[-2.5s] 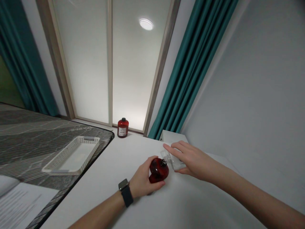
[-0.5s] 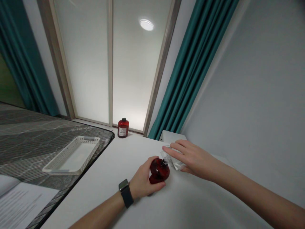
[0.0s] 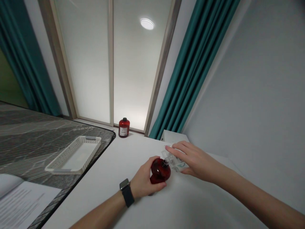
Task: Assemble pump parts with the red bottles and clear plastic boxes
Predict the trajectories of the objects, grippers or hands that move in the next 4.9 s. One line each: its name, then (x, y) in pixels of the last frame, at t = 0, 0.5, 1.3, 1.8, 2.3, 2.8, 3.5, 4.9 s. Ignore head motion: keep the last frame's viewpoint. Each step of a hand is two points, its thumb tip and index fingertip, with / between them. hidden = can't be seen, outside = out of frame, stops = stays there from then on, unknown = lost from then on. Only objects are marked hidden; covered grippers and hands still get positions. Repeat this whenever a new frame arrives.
clear square bottle: (179, 161) (179, 162) (179, 153) (173, 147) (165, 144) (162, 145) (164, 150) (165, 152)
left hand: (163, 184)/(161, 159) (163, 186)/(161, 159) (162, 188)/(162, 163) (163, 191)/(160, 163) (157, 141)/(159, 140) (159, 144)/(157, 136) (158, 155)/(159, 138) (156, 159)/(160, 144)
right hand: (180, 169)/(164, 149) (179, 171)/(164, 150) (174, 161)/(175, 140) (168, 151)/(173, 140) (162, 152)/(168, 138) (168, 152)/(169, 138) (169, 158)/(171, 145) (168, 162)/(172, 147)

